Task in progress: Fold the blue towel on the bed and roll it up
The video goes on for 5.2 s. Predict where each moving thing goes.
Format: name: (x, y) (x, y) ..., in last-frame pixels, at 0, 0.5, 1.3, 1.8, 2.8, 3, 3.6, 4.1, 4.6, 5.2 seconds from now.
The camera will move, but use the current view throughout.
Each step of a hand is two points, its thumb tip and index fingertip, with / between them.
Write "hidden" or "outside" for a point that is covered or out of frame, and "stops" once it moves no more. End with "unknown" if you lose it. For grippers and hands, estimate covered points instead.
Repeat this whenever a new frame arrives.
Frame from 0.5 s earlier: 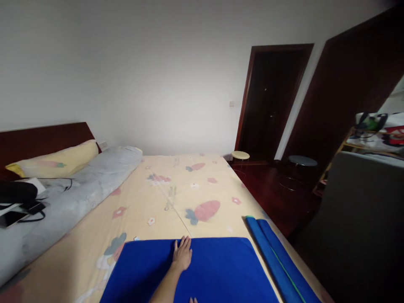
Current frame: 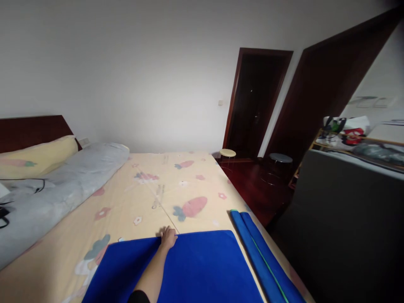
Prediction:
blue towel: (173, 269) (181, 265) (169, 253) (169, 244) (170, 237) (171, 227) (176, 252) (180, 276) (180, 278) (180, 280)
left hand: (178, 236)/(175, 231) (162, 207)/(162, 210) (120, 219)/(118, 215) (126, 211)/(123, 212) (128, 210)/(125, 207) (133, 197)/(129, 197) (137, 291)/(135, 294) outside outside/(174, 284) outside/(153, 298)

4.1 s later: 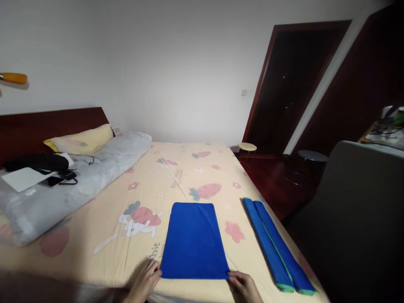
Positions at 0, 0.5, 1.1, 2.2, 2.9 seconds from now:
left hand: (156, 276)/(161, 280) (183, 254)/(189, 243) (172, 265)/(173, 248) (187, 234)/(191, 221) (181, 222)/(186, 211)
right hand: (230, 277)/(226, 275) (203, 253)/(199, 242) (210, 270)/(215, 250) (192, 236)/(192, 223) (191, 227)/(191, 215)

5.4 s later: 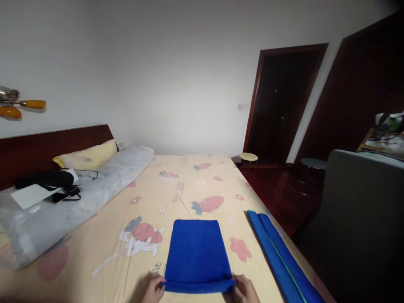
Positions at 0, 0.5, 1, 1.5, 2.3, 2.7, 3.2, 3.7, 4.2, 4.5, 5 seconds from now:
blue towel: (198, 255) (198, 252) (198, 254) (197, 253) (198, 269) (197, 265) (198, 264) (198, 264) (197, 254) stops
left hand: (165, 284)/(166, 284) (167, 272)/(170, 271) (187, 285)/(195, 267) (169, 292)/(176, 273) (160, 302)/(168, 296) (162, 285)/(167, 269) (184, 302)/(189, 280) (163, 294)/(174, 279) (168, 264)/(171, 257) (191, 277)/(196, 259) (168, 277)/(177, 259)
right hand: (230, 279)/(229, 282) (232, 278)/(229, 278) (208, 288)/(200, 274) (227, 296)/(223, 276) unknown

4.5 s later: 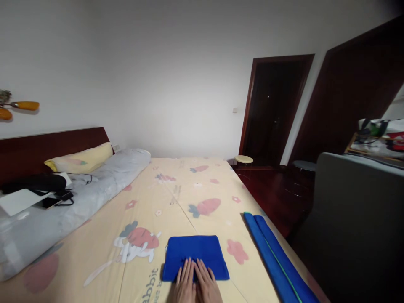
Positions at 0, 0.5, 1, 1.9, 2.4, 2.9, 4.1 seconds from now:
blue towel: (194, 256) (194, 257) (194, 270) (194, 268) (193, 266) (192, 257) (191, 252)
left hand: (188, 283)/(194, 263) (165, 283)/(174, 264) (158, 294)/(170, 282) (186, 283)/(191, 261) (164, 289)/(174, 267) (167, 263)/(169, 254) (175, 259)/(177, 244)
right hand: (198, 283)/(193, 265) (223, 280)/(215, 263) (230, 290)/(219, 278) (199, 284)/(194, 263) (222, 281)/(213, 262) unknown

